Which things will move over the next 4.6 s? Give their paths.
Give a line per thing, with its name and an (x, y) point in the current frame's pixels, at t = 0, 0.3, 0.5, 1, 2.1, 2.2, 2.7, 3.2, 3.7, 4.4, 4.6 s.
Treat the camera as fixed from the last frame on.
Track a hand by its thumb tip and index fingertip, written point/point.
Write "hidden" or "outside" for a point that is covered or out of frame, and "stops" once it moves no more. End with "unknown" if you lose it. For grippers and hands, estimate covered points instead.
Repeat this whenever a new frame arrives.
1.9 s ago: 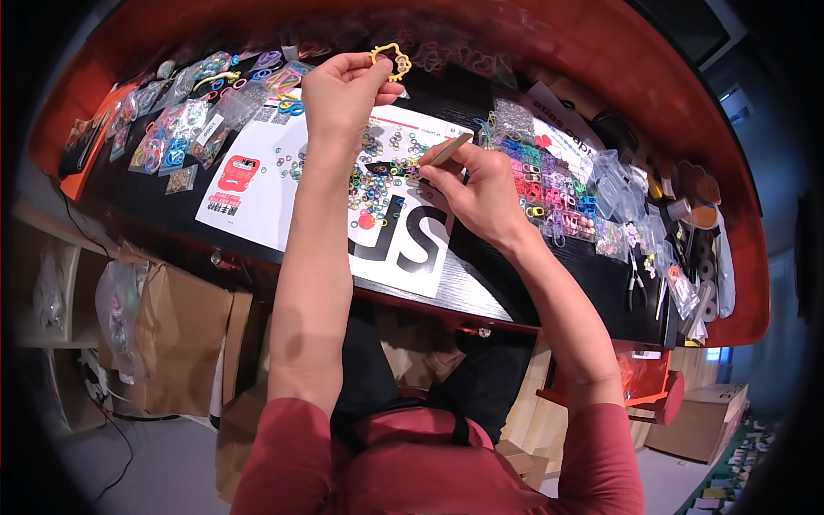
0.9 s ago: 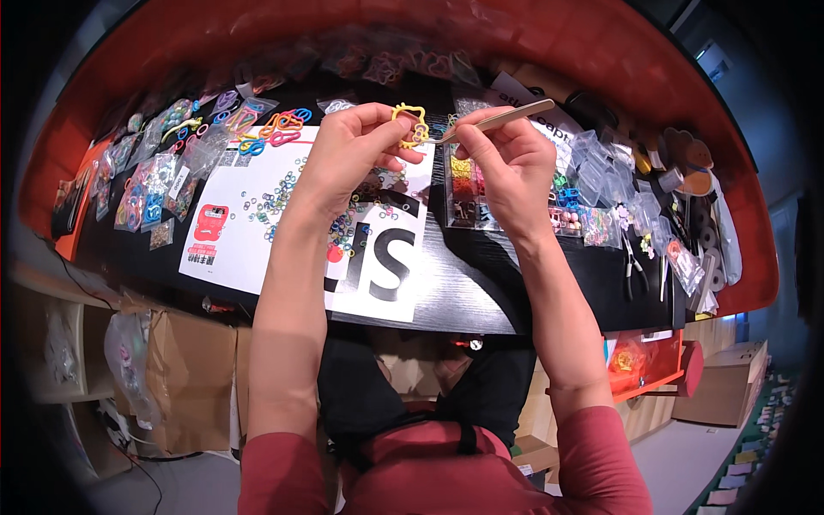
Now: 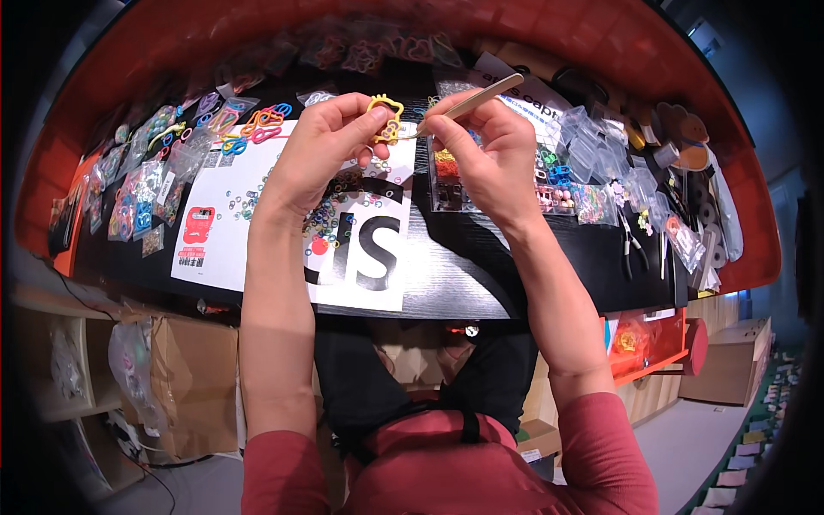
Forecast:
yellow cat-shaped keyring clasp: (385, 117) (382, 117) (372, 105) (358, 101) (369, 117) (389, 129) (381, 124) (353, 106) (395, 134) stops
metal tweezers: (469, 103) (461, 104) (463, 108) (363, 215) (425, 158) (477, 121) (455, 124) (401, 212) (415, 198) stops
left hand: (386, 110)/(392, 119) (390, 117)/(392, 120) (379, 105)/(380, 109) (366, 99)/(366, 106) (380, 117)/(380, 125) (398, 128)/(403, 130) (408, 129)/(405, 131) (377, 108)/(375, 109) (423, 146)/(419, 144) (423, 137)/(422, 135) (419, 140)/(416, 141)
right hand: (436, 123)/(430, 116) (431, 123)/(428, 118) (430, 124)/(425, 115) (359, 235)/(353, 223) (396, 178)/(394, 168) (441, 128)/(443, 118) (433, 129)/(440, 116) (417, 192)/(411, 188) (432, 146)/(433, 140) stops

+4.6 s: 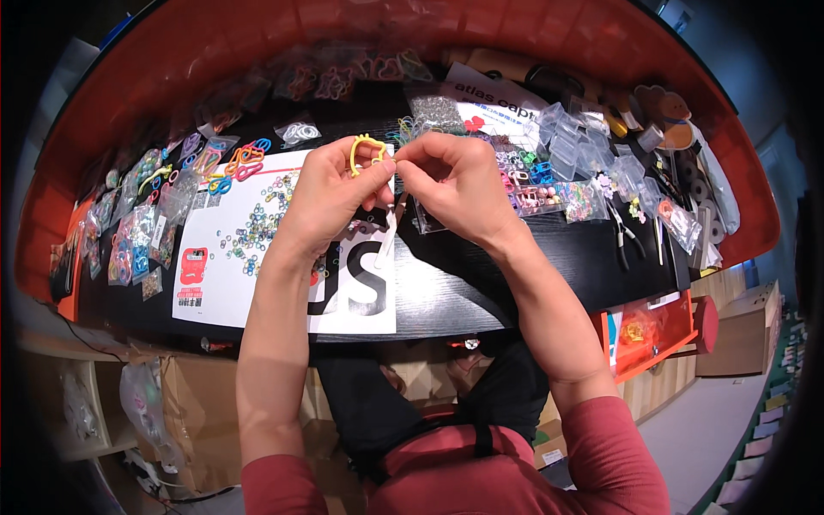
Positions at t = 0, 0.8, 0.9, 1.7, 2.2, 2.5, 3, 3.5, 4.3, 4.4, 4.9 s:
left hand: (394, 162)/(392, 163) (374, 159)/(384, 165) (364, 143)/(387, 151) (370, 140)/(374, 150) (383, 153)/(382, 148) (384, 152)/(386, 153) (382, 154)/(380, 157) (389, 166)/(386, 167) (385, 152)/(387, 144) (387, 155)/(388, 145) (389, 168)/(387, 150)

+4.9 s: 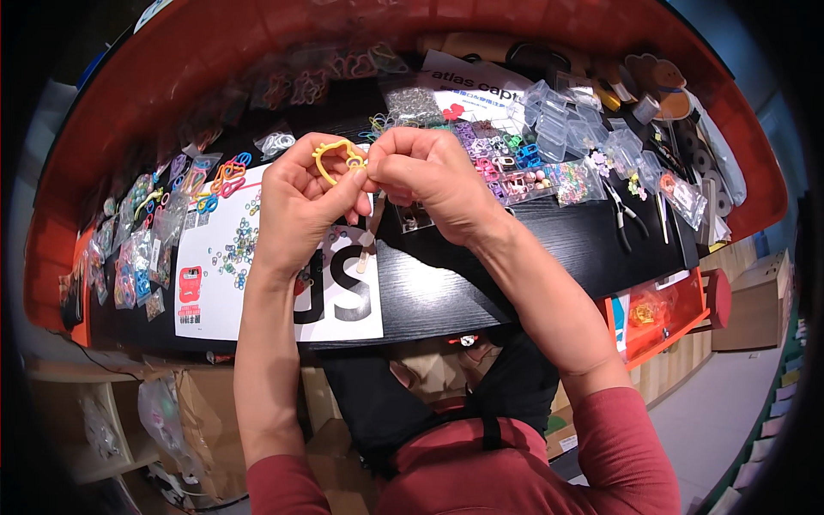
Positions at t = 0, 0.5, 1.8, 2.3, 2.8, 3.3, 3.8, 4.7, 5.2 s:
yellow cat-shaped keyring clasp: (336, 158) (340, 170) (338, 167) (336, 160) (343, 157) (339, 144) (343, 145) (345, 138) (338, 133)
left hand: (360, 171)/(357, 152) (362, 180)/(354, 159) (359, 175)/(352, 157) (354, 170)/(349, 153) (353, 168)/(354, 154) (349, 156)/(355, 148) (354, 157)/(358, 153) (350, 150)/(358, 144) (344, 146)/(357, 140)
right hand: (375, 171)/(373, 174) (376, 173)/(372, 177) (367, 169)/(373, 175) (363, 164)/(364, 178) (370, 165)/(369, 184) (363, 157)/(367, 171) stops

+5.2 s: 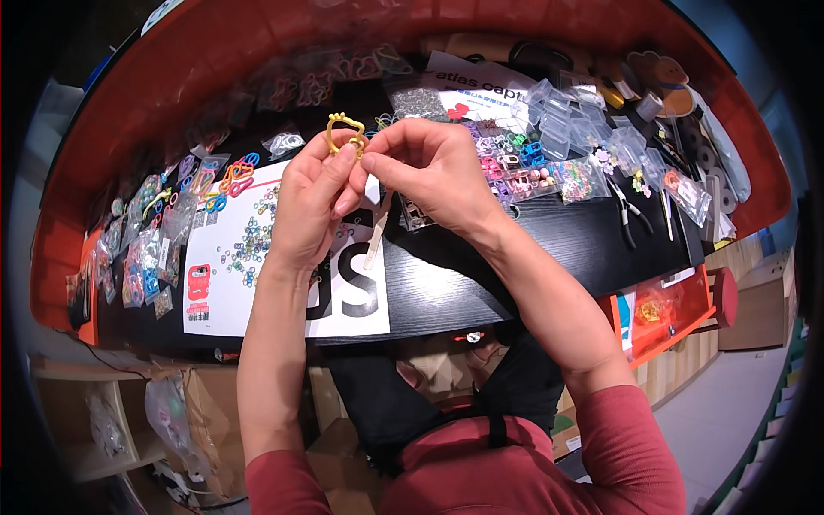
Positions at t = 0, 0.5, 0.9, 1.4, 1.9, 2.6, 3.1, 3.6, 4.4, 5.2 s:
yellow cat-shaped keyring clasp: (344, 133) (351, 137) (351, 137) (357, 135) (352, 136) (352, 150) (324, 144) (346, 140) (463, 231) (462, 237)
black-handled pliers: (627, 209) (627, 209) (627, 209) (627, 209) (627, 209) (627, 209) (627, 209) (625, 208) (538, 264) (539, 281)
left hand: (350, 145)/(362, 139) (358, 150)/(368, 143) (359, 149)/(368, 144) (359, 147)/(368, 144) (354, 149)/(362, 138) (369, 157)/(365, 145) (346, 149)/(345, 142) (362, 149)/(362, 141) (474, 247)/(474, 241) (470, 251)/(468, 250)
right hand: (370, 158)/(371, 158) (369, 158)/(374, 163) (371, 159)/(373, 164) (378, 153)/(377, 158) (376, 149)/(374, 160) (374, 146)/(374, 159) (394, 126)/(398, 124) (617, 223)/(644, 204) (532, 276)/(550, 246) (529, 286)/(548, 257)

